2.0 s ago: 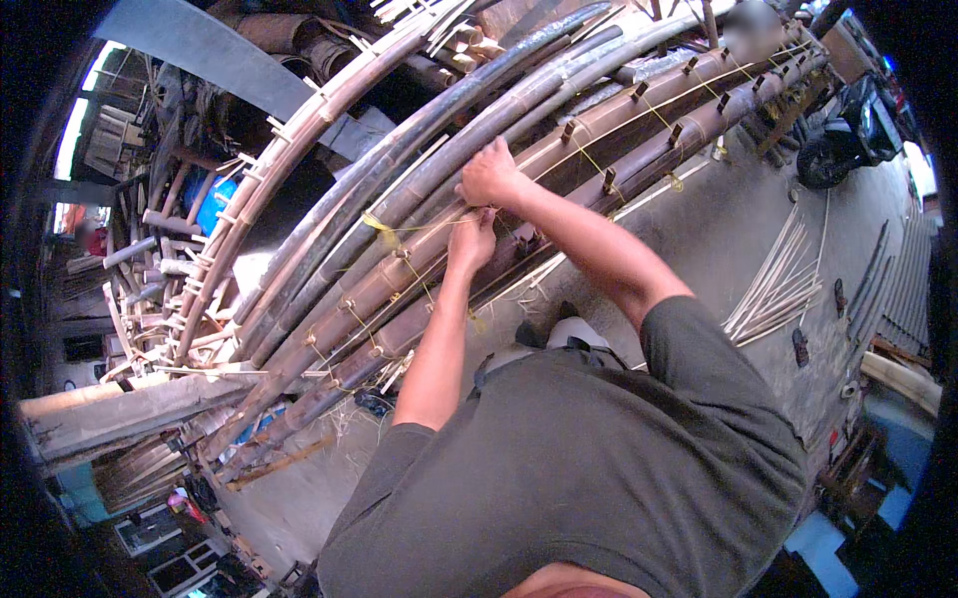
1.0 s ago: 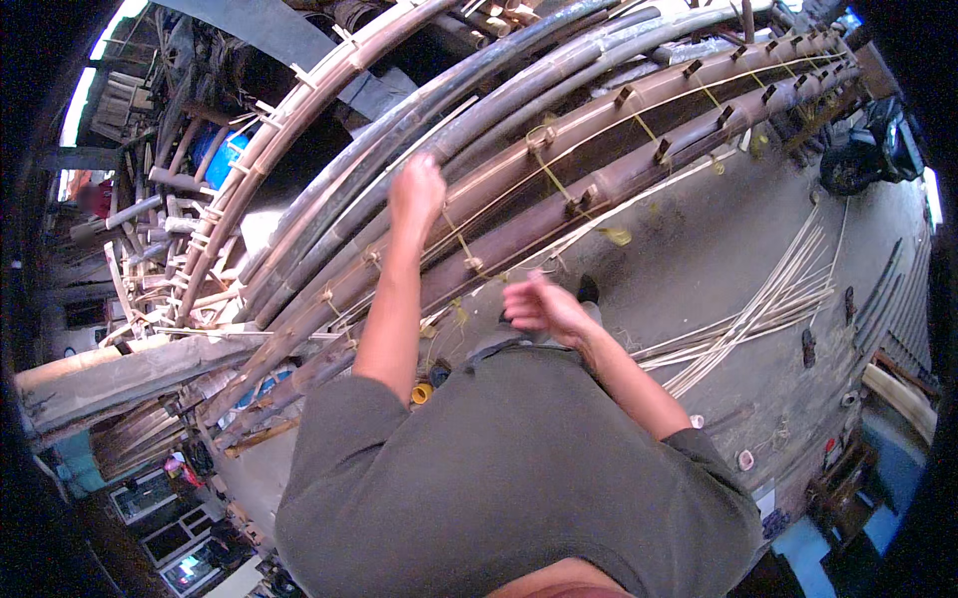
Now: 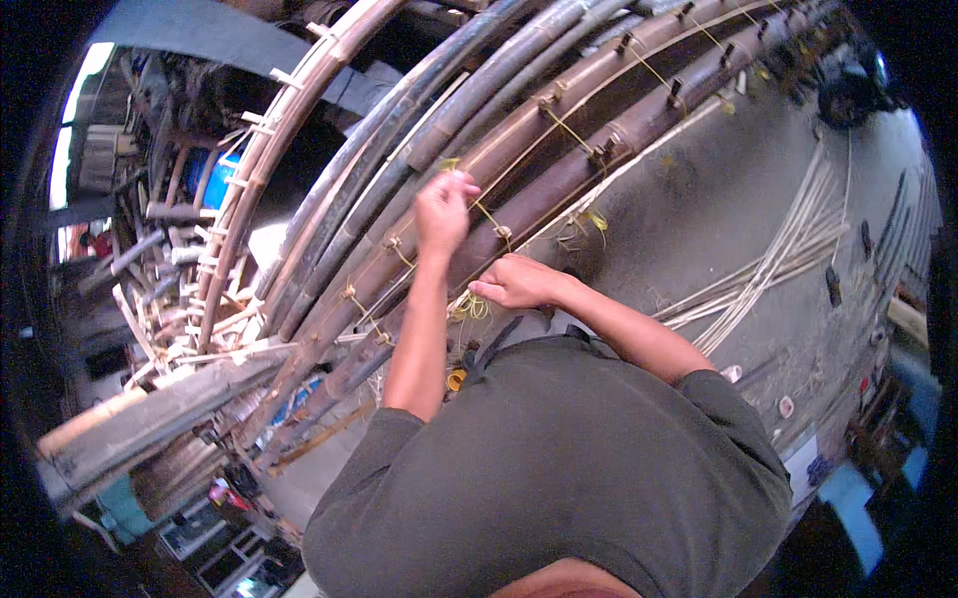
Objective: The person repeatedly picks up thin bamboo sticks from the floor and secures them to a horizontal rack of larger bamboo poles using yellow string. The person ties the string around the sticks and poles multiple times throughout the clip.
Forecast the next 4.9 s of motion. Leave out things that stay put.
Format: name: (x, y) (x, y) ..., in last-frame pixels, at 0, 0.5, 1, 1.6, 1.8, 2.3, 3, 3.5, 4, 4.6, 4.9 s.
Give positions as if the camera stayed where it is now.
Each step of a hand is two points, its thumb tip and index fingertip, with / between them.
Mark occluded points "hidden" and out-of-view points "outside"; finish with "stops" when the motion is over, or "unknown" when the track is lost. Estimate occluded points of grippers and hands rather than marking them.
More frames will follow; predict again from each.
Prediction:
yellow string: (479, 209) (455, 206) (455, 206) (455, 206) (455, 206) hidden hidden hidden hidden hidden hidden
yellow string: (404, 257) (404, 257) (324, 250) (417, 258) (402, 180) (424, 248) hidden hidden hidden hidden hidden
yellow string: (364, 311) (364, 311) (364, 311) (387, 306) (396, 304) (420, 299) (384, 330) (372, 299) (398, 249) hidden hidden
left hand: (457, 170)/(466, 174) (396, 179)/(392, 173) (426, 255)/(429, 251) (357, 189)/(369, 187) (375, 194)/(377, 192) (383, 309)/(382, 296) (359, 295)/(368, 289) (363, 223)/(356, 218) (349, 98)/(338, 103) (778, 235)/(784, 236) (739, 300)/(744, 290)
right hand: (479, 289)/(505, 291) (488, 290)/(469, 309) (361, 223)/(390, 213) (452, 340)/(470, 336) (456, 333)/(455, 320) (322, 314)/(327, 319) (400, 366)/(413, 359) (456, 341)/(459, 331) (644, 316)/(645, 311) (723, 310)/(716, 312) (740, 306)/(734, 308)

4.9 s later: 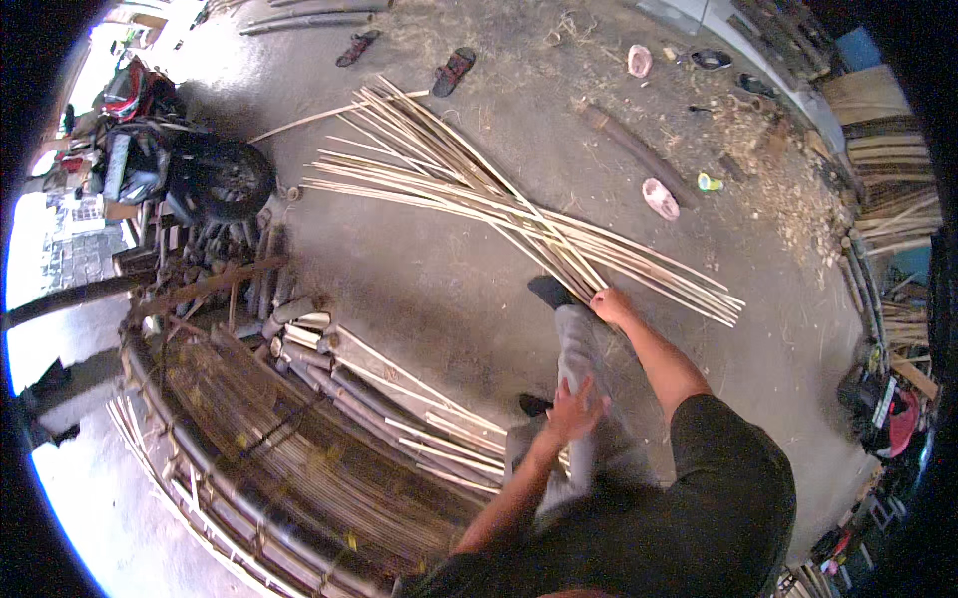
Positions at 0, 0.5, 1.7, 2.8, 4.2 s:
thin bamboo stick: hidden (489, 201) (214, 513) (270, 531) (190, 468)
yellow string: hidden hidden hidden (176, 454) (130, 362)
left hand: (605, 407)/(586, 375) (609, 357)/(583, 329) outside outside (172, 402)/(176, 406)
right hand: (593, 300)/(597, 302) (570, 231)/(570, 221) (253, 572)/(255, 572) (315, 480)/(327, 474) (138, 386)/(142, 392)

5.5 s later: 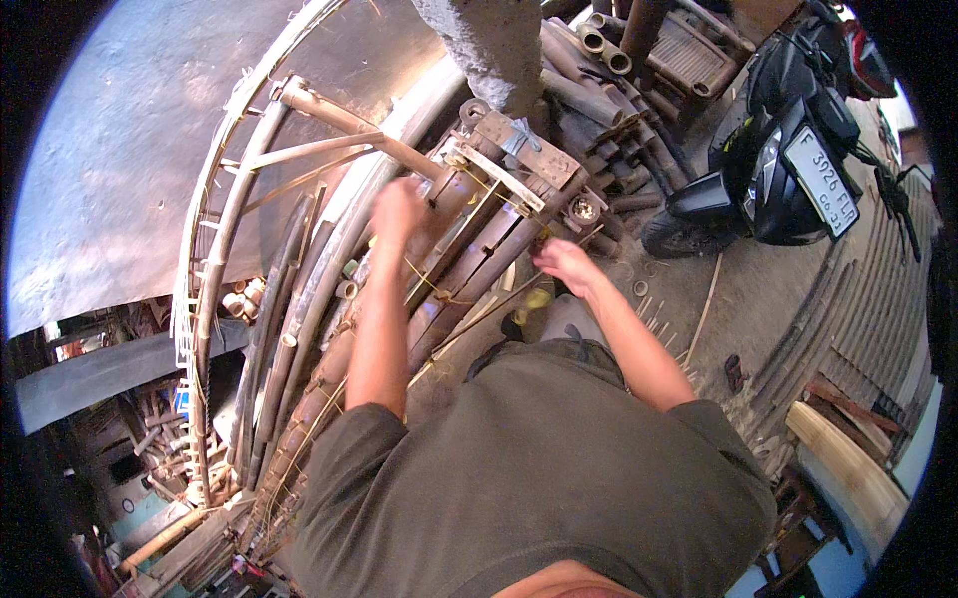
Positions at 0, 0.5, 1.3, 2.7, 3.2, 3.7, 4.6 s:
thin bamboo stick: (322, 411) (345, 388) (351, 375) (321, 423) (302, 457) stops
yellow string: (531, 296) (469, 166) (526, 287) (403, 287) (403, 287) hidden hidden
yellow string: (366, 345) (366, 345) (366, 345) (280, 314) (369, 361) stops
yellow string: hidden hidden hidden (281, 501) (281, 501) (281, 501) (283, 445)
left hand: (432, 200)/(432, 202) (488, 202)/(477, 206) (484, 194)/(483, 197) (373, 342)/(375, 334) (310, 284)/(315, 280) (315, 375)/(317, 368) (340, 392)/(346, 382)
right hand: (545, 247)/(541, 248) (377, 301)/(355, 276) (523, 264)/(547, 263) (320, 331)/(335, 336) (380, 424)/(409, 423) (391, 450)/(388, 428) (287, 384)/(303, 380)

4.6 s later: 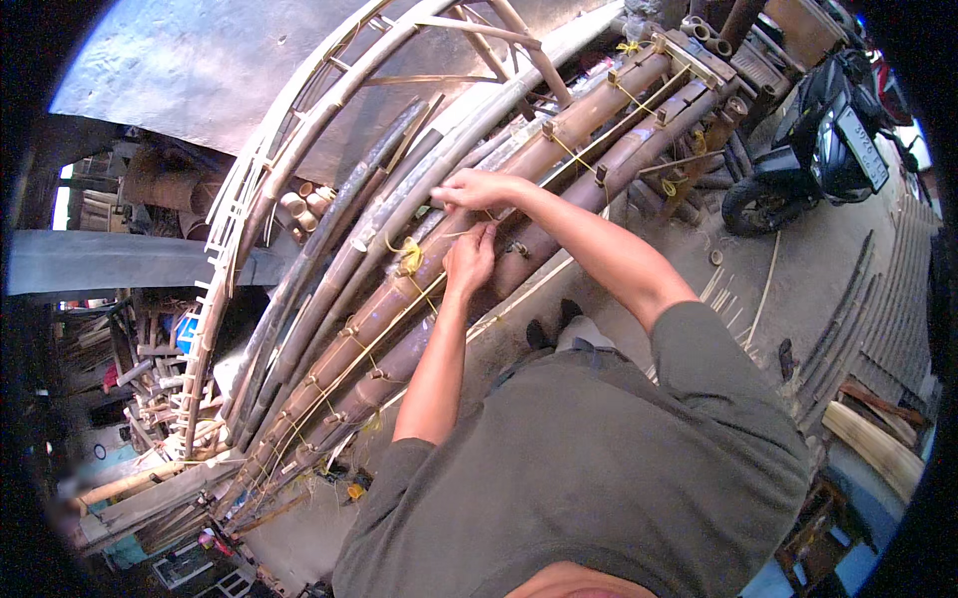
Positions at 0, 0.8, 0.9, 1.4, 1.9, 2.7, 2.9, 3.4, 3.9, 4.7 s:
thin bamboo stick: (382, 335) (430, 283) (430, 283) (364, 355) (365, 354) (332, 393) (330, 391) (397, 318) (358, 359) (377, 337)
yellow string: (410, 254) (490, 227) (490, 227) (490, 227) (490, 227) hidden hidden hidden hidden hidden
yellow string: (365, 350) (365, 350) (365, 350) (251, 284) (426, 311) (409, 312) (409, 312) (409, 312) (409, 312) hidden
yellow string: hidden hidden hidden (363, 353) (363, 353) (333, 364) (324, 358) (284, 370) (357, 355) (358, 362)
yellow string: hidden hidden hidden hidden hidden hidden (327, 392) hidden hidden (377, 400)
left hand: (487, 229)/(487, 228) (421, 193)/(418, 188) (393, 236)/(390, 230) (424, 292)/(425, 287) (410, 281)/(418, 283) (384, 347)/(378, 333) (376, 344)/(378, 332) (368, 350)/(372, 343) (326, 305)/(338, 301) (341, 390)/(338, 382)
right hand: (435, 187)/(449, 197) (475, 359)/(471, 348) (466, 349)/(456, 348) (365, 276)/(396, 252) (446, 374)/(458, 370) (338, 372)/(340, 373) (328, 330)/(350, 316) (299, 376)/(321, 386) (423, 403)/(426, 417) (355, 411)/(347, 408)

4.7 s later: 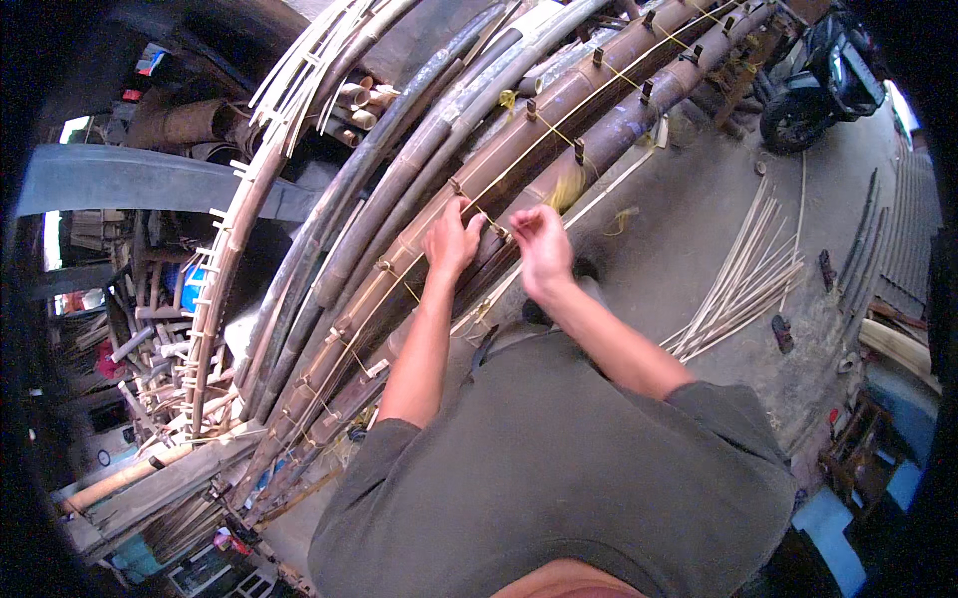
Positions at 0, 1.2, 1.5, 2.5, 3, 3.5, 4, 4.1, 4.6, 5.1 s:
thin bamboo stick: (491, 184) (477, 192) (477, 192) (477, 192) (477, 192) (480, 189) (463, 220) (463, 220) (463, 220) (449, 236)
yellow string: hidden hidden hidden hidden (364, 357) (291, 356) (344, 336) (288, 310) (358, 350) (358, 350)
yellow string: hidden hidden hidden hidden hidden (315, 399) (315, 399) (315, 399) (315, 399) (275, 397)
yellow string: (561, 191) (539, 123) (539, 123) hidden hidden hidden hidden hidden hidden hidden
left hand: (475, 215)/(464, 212) (422, 159)/(414, 158) (400, 281)/(395, 273) (358, 217)/(369, 217) (328, 311)/(330, 304) (357, 331)/(360, 323) (330, 336)/(340, 330) (306, 307)/(318, 299) (300, 355)/(304, 354) (334, 379)/(337, 369)
right hand: (526, 211)/(509, 213) (563, 236)/(538, 246) (465, 295)/(448, 304) (438, 358)/(458, 357) (399, 395)/(395, 397) (313, 335)/(333, 311) (380, 424)/(401, 416) (390, 419)/(410, 409) (349, 433)/(348, 430) (291, 367)/(307, 351)

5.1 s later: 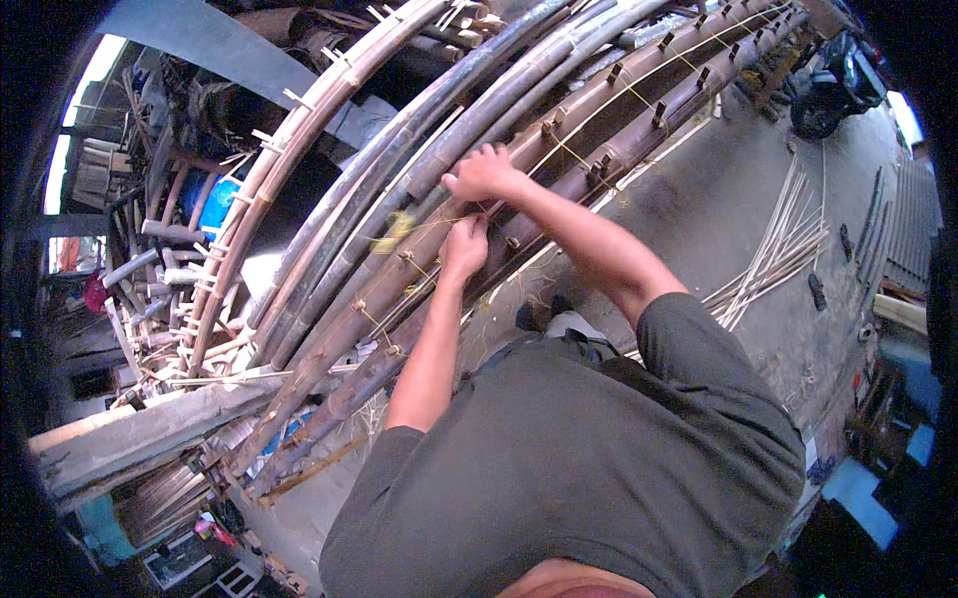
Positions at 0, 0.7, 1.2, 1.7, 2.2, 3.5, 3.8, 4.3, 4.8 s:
thin bamboo stick: (599, 112) (600, 98) (600, 98) (569, 134) (568, 139) (568, 139) (568, 139) (568, 139) hidden
yellow string: (394, 233) (462, 204) (472, 222) (472, 222) (472, 222) hidden hidden hidden hidden
yellow string: (418, 269) (425, 277) (430, 282) (286, 237) (399, 259) (442, 271) hidden hidden hidden
yellow string: hidden hidden (367, 323) (367, 323) hidden (346, 342) (384, 330) (368, 313) hidden
left hand: (484, 219)/(481, 215) (429, 152)/(432, 154) (431, 289)/(428, 283) (427, 279)/(429, 275) (375, 212)/(384, 210) (388, 327)/(391, 318) (334, 292)/(348, 291) (366, 240)/(365, 239) (592, 153)/(584, 136)
right hand: (439, 184)/(456, 177) (505, 307)/(515, 302) (472, 288)/(462, 297) (362, 261)/(387, 277) (454, 351)/(469, 348) (362, 364)/(380, 365) (399, 389)/(411, 381) (512, 324)/(513, 340) (645, 305)/(646, 305)

